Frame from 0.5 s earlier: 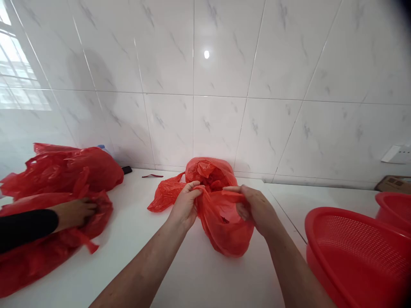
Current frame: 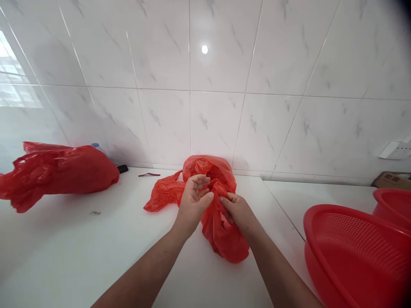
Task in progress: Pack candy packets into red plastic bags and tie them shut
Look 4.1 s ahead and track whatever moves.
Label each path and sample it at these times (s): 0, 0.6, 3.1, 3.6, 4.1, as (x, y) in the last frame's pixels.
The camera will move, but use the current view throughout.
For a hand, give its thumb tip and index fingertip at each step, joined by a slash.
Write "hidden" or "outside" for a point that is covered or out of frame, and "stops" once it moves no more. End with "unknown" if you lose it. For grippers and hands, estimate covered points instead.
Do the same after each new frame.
red plastic bag: (225, 227) (227, 234) hidden (38, 247) (38, 247)
red plastic bag: (163, 193) (163, 193) (170, 203) (191, 242) (216, 235)
left hand: (212, 194)/(208, 179) (220, 207)/(217, 211) unknown
right hand: (219, 196)/(224, 206) (231, 194)/(222, 210) (188, 230)/(186, 220) (234, 250)/(225, 242) (249, 233)/(242, 229)

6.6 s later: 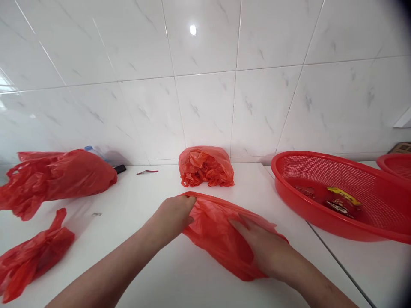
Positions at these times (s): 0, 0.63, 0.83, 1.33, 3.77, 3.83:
red plastic bag: (225, 233) (224, 233) (230, 240) (238, 246) (234, 238) (234, 238)
yellow and dark red candy packets: (342, 201) (342, 201) (342, 201) (342, 201) (329, 197) (324, 192)
left hand: (189, 220)/(193, 215) (196, 239)/(201, 228) (195, 243)/(197, 244) (216, 252)/(228, 237) (194, 221)/(193, 208) (194, 221)/(193, 208)
right hand: (252, 259)/(232, 220) (247, 249)/(231, 216) (252, 228)/(240, 214) (245, 217)/(244, 212) (346, 209)/(349, 213) (335, 205)/(334, 209)

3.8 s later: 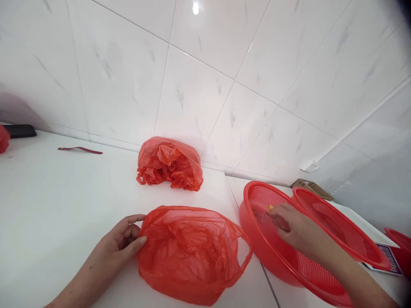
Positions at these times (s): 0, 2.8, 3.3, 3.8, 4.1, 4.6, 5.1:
red plastic bag: (189, 253) (186, 256) (189, 258) (208, 234) (205, 229) (203, 241) (216, 256)
yellow and dark red candy packets: (276, 216) (196, 231) (196, 231) hidden hidden hidden hidden
left hand: (146, 234)/(146, 215) (148, 235)/(151, 218) (154, 243)/(156, 212) (144, 178)/(145, 177) (155, 175)/(150, 199) (167, 184)/(185, 190) (199, 248)/(209, 243)

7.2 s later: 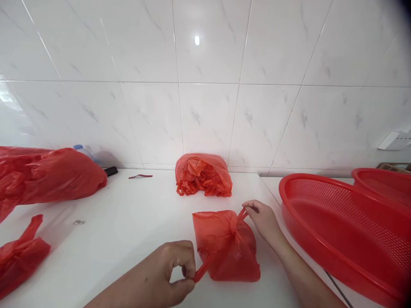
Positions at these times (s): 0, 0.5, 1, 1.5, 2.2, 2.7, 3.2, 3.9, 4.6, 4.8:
red plastic bag: (228, 246) (229, 253) (220, 258) (162, 231) (72, 234) stops
red plastic bag: hidden hidden hidden hidden hidden hidden hidden (222, 189) (252, 198) (245, 200)
left hand: (186, 280)/(187, 284) (211, 294)/(218, 223) unknown
right hand: (247, 205)/(243, 204) (240, 270)/(229, 216) (223, 232)/(222, 241) (226, 248)/(220, 227) (211, 206)/(212, 187) (218, 201)/(215, 199) (213, 204)/(207, 197) (226, 199)/(228, 202) (270, 201)/(266, 200) (260, 207)/(255, 217)

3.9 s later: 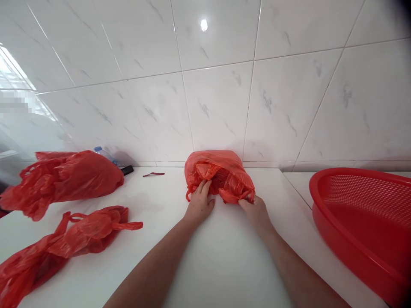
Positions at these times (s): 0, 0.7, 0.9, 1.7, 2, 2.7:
red plastic bag: (236, 188) (274, 200) (265, 202) (272, 193) (244, 191) (266, 197)
red bag stuffed with plastic bags: (215, 174) (215, 175) (215, 176) (211, 178) (208, 175) (209, 190)
right hand: (242, 200)/(244, 203) (298, 204)/(292, 202) (284, 211)/(279, 223) (279, 209)/(275, 209) (257, 206)/(247, 197) (258, 202)/(260, 201)

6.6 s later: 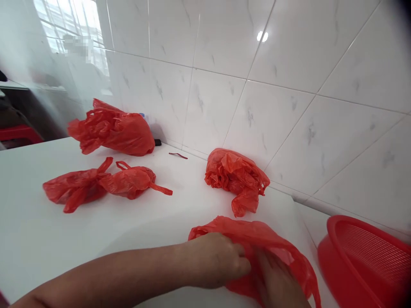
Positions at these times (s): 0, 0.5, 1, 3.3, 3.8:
red plastic bag: (263, 252) (249, 245) (254, 262) (239, 257) hidden
left hand: (229, 267)/(236, 277) (216, 238)/(228, 243) (217, 273)/(215, 265) (219, 212)/(216, 219) unknown

